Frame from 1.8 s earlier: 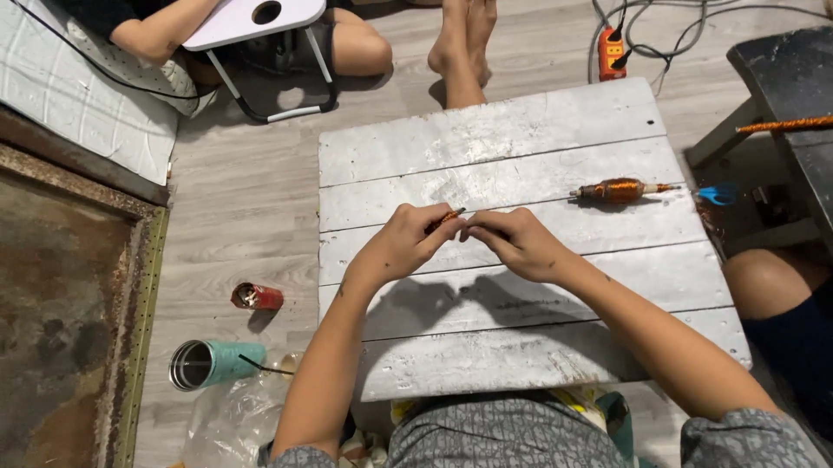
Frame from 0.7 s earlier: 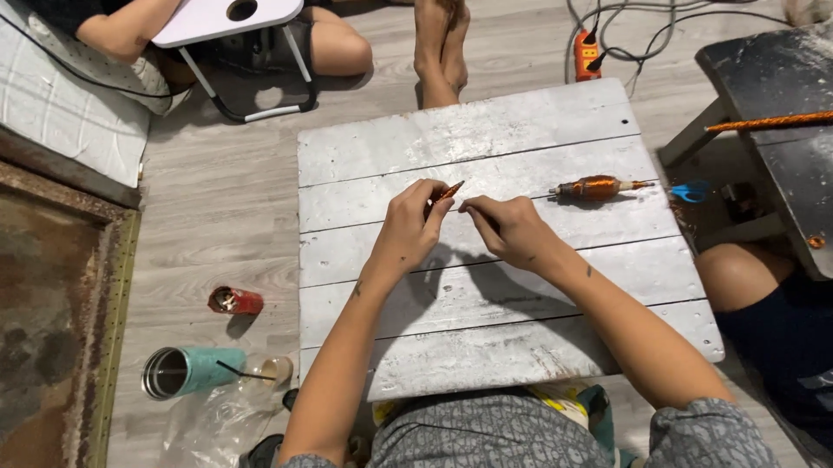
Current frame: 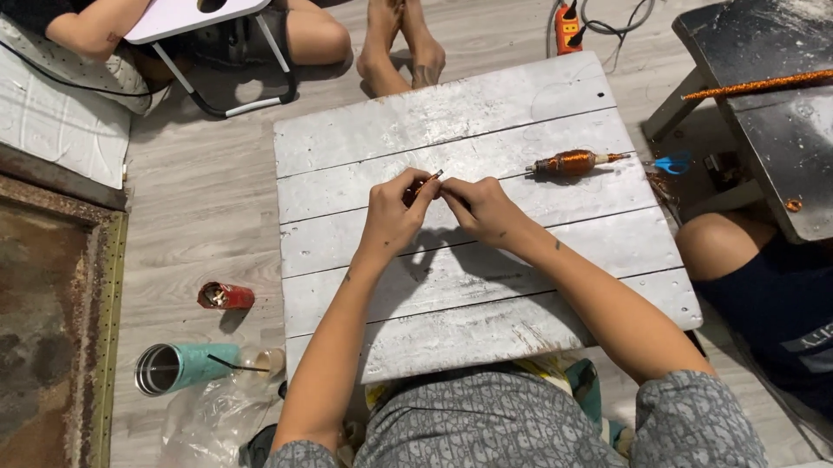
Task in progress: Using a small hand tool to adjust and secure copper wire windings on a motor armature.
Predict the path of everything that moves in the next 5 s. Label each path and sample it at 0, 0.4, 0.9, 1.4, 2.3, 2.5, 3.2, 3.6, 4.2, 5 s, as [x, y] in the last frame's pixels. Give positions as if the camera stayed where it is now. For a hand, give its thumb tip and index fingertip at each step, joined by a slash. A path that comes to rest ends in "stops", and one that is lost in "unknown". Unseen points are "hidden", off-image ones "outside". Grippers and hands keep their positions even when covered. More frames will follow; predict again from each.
thin copper-wrapped pointed tool: [424, 183] [419, 193] [420, 205] [426, 206] [432, 197] [430, 197] [429, 201] [434, 194] [430, 194] [427, 194]
left hand: [438, 182]/[436, 186] [435, 185]/[430, 195] [436, 196]/[427, 194] [435, 203]/[428, 204] [437, 196]/[436, 196] [430, 193]/[433, 198] [440, 211]/[434, 202] [434, 199]/[442, 198] [431, 201]/[432, 194] [430, 194]/[429, 198]
right hand: [445, 193]/[437, 197] [448, 199]/[460, 169] [443, 202]/[438, 203] [448, 202]/[439, 200] [444, 201]/[437, 198] [445, 199]/[439, 199] stops

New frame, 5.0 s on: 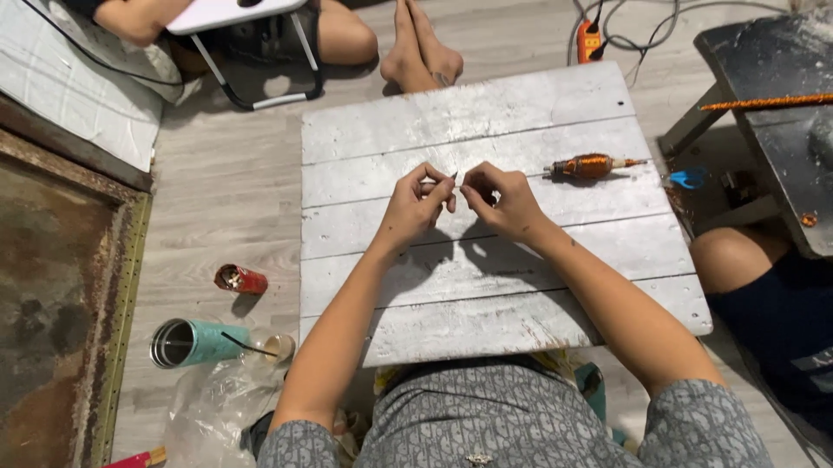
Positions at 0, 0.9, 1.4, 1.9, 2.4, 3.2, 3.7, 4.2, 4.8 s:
thin copper-wrapped pointed tool: [448, 183] [450, 216] [440, 197] [444, 207] [438, 190] [436, 203] [425, 179] [434, 176] [415, 167]
left hand: [450, 183]/[449, 187] [457, 223]/[453, 224] [450, 195]/[447, 199] [455, 214]/[455, 215] [448, 185]/[447, 196] [447, 206]/[442, 212] [440, 176]/[437, 184] [442, 173]/[441, 182] [424, 161]/[424, 173]
right hand: [464, 187]/[464, 187] [465, 214]/[466, 210] [463, 202]/[461, 200] [469, 203]/[468, 200] [467, 199]/[462, 201] [467, 204]/[469, 209] [503, 160]/[487, 134] [456, 196]/[461, 201] [469, 196]/[457, 198]

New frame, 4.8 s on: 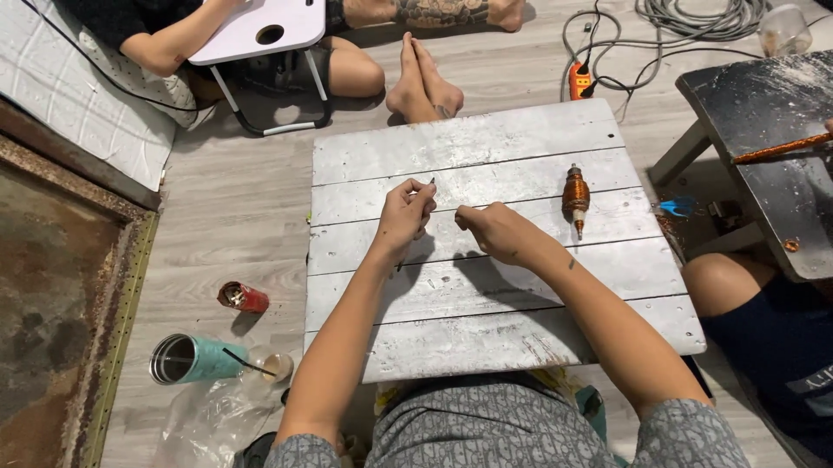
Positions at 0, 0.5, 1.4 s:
thin copper-wrapped pointed tool: [424, 191] [445, 248] [444, 246]
left hand: [432, 185]/[432, 197] [464, 258]/[446, 264] [461, 257]/[452, 259]
right hand: [474, 220]/[462, 221] [475, 226]/[456, 223] [472, 238]/[469, 240]

